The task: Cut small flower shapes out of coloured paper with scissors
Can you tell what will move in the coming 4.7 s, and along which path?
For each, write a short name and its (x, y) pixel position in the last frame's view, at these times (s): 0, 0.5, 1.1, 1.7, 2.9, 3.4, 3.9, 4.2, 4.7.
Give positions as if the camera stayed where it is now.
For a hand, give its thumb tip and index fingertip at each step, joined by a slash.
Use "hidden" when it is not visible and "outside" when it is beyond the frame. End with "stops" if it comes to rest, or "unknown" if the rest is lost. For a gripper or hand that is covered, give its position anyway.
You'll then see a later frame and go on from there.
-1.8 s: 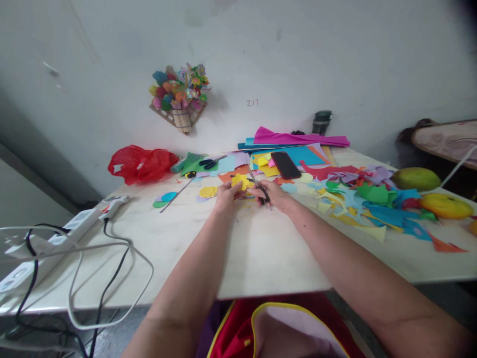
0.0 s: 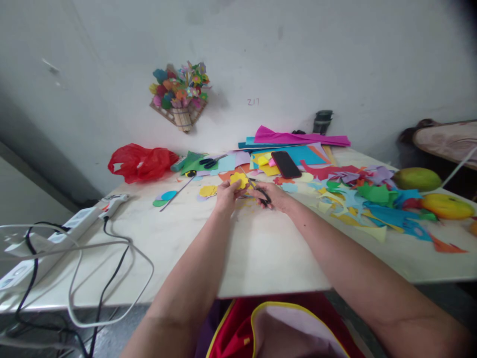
black-handled scissors: (258, 191) (258, 191) (258, 191) (258, 190) (261, 181) (263, 177) (263, 178) (262, 180) (260, 185)
yellow paper flower: (238, 180) (238, 180) (237, 180) (236, 179) (243, 184) (248, 188) (249, 189) (248, 190) (244, 187)
left hand: (243, 179)/(240, 180) (242, 179)/(239, 179) (241, 179)/(238, 179) (240, 180)/(239, 179) (246, 185)/(244, 182) (250, 189)/(247, 188) (251, 190)/(242, 190) (253, 189)/(245, 192) (248, 185)/(246, 186)
right hand: (246, 194)/(253, 195) (246, 193)/(253, 195) (246, 195)/(255, 196) (246, 195)/(255, 197) (250, 191)/(256, 183) (253, 188)/(260, 180) (253, 187)/(259, 180) (252, 190)/(258, 182) (251, 190)/(254, 189)

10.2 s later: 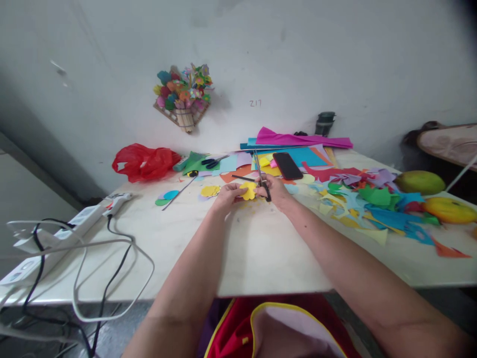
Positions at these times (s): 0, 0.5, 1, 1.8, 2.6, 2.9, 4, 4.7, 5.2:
black-handled scissors: (262, 181) (262, 180) (267, 180) hidden (266, 183) (266, 183) hidden (260, 195) (264, 200)
yellow paper flower: (248, 190) (212, 185) (214, 190) (215, 185) (208, 192) stops
yellow paper circle: hidden (249, 189) (249, 189) (249, 189) (252, 189) (251, 187) (240, 180) (247, 187) (252, 191)
left hand: (249, 188)/(244, 190) (210, 181)/(210, 184) (208, 183)/(200, 181) (220, 186)/(218, 183) (248, 191)/(251, 187) (245, 187)/(249, 184) (241, 178)/(238, 186) (250, 184)/(245, 187) (254, 189)/(247, 193)
right hand: (251, 191)/(257, 182) (253, 188)/(260, 182) (255, 182)/(264, 180) unknown

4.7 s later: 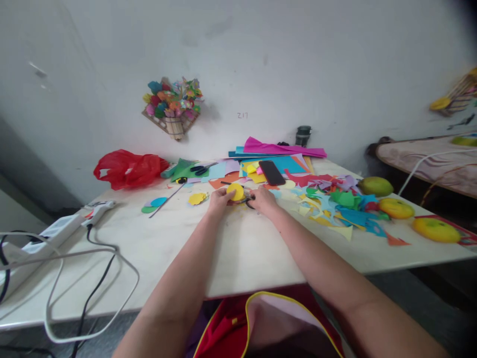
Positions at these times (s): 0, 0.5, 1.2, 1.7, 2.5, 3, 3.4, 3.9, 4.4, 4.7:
light blue paper flower: hidden hidden (268, 186) (246, 194) (243, 196) stops
right hand: (248, 202)/(249, 199) (267, 188)/(279, 185) (269, 183)/(270, 177) (247, 190)/(249, 188) (244, 187)/(246, 187) (240, 192)/(248, 196) stops

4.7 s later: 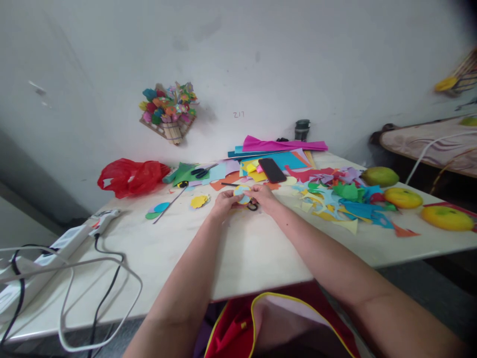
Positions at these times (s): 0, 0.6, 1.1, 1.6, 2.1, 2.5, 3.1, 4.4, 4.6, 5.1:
black-handled scissors: (252, 204) (252, 204) (252, 204) (252, 204) (252, 204) (252, 204) (250, 199) (252, 188) stops
yellow paper circle: (242, 193) (242, 193) (242, 193) (243, 196) (244, 194) (242, 193) (235, 189) (231, 187) stops
light blue paper flower: (241, 195) (242, 195) (242, 195) (243, 198) (244, 196) (242, 195) (234, 188) (230, 186) stops
left hand: (244, 196)/(244, 195) (245, 194)/(242, 196) (245, 195)/(243, 196) (245, 197)/(244, 198) (244, 196)/(245, 195) (246, 194)/(246, 193) (237, 189)/(238, 188) (232, 188)/(233, 187) stops
right hand: (240, 191)/(251, 195) (241, 189)/(249, 194) (240, 190)/(250, 195) (241, 191)/(249, 196) (241, 191)/(252, 195) (241, 189)/(250, 195) (254, 201)/(256, 194) (245, 190)/(249, 192) stops

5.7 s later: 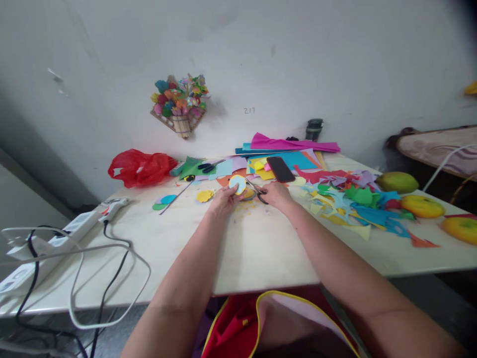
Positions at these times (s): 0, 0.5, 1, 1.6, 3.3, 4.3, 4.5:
black-handled scissors: (258, 193) (259, 203) stops
yellow paper circle: (238, 185) (242, 186) (249, 193) (250, 194) (252, 191) (241, 188) (244, 193)
light blue paper flower: (238, 184) (241, 185) (248, 190) (247, 190) (246, 191) (240, 187) (243, 193)
left hand: (238, 186)/(240, 183) (242, 187)/(244, 185) (249, 190)/(249, 189) (245, 185)/(247, 189) (244, 184)/(246, 190) (238, 182)/(239, 187) (244, 186)/(243, 192)
right hand: (256, 197)/(259, 192) (254, 190)/(252, 192) (249, 190)/(253, 194) (249, 188)/(254, 193) unknown

